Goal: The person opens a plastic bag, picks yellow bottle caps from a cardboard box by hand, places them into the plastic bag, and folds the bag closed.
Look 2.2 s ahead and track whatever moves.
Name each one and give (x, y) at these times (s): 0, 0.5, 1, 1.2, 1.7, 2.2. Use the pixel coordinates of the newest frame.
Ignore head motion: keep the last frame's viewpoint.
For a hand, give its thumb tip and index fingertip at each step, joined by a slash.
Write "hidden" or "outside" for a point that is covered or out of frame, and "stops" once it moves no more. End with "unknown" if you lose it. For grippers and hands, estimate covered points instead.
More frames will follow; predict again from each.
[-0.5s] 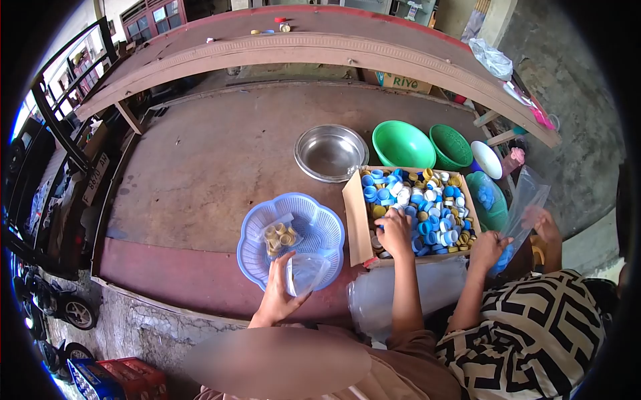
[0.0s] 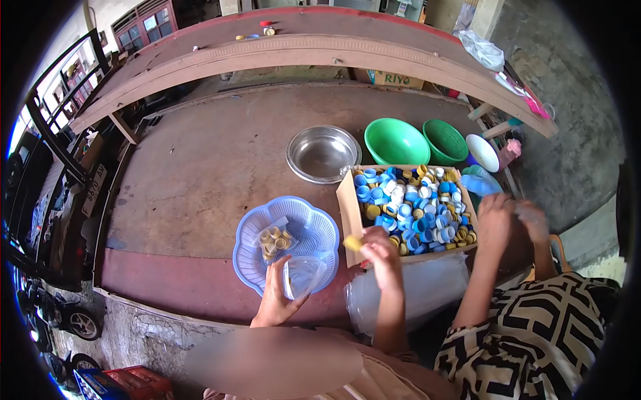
yellow bottle cap: (353, 243) (299, 283) (294, 281) stops
yellow bottle cap: (373, 211) (373, 211) (380, 213) (384, 214) (392, 217) hidden
right hand: (360, 250)/(360, 243) (378, 238)/(378, 234) (367, 217)/(365, 204) (368, 214)/(366, 200) (386, 221)/(396, 212) (311, 277)/(314, 255)

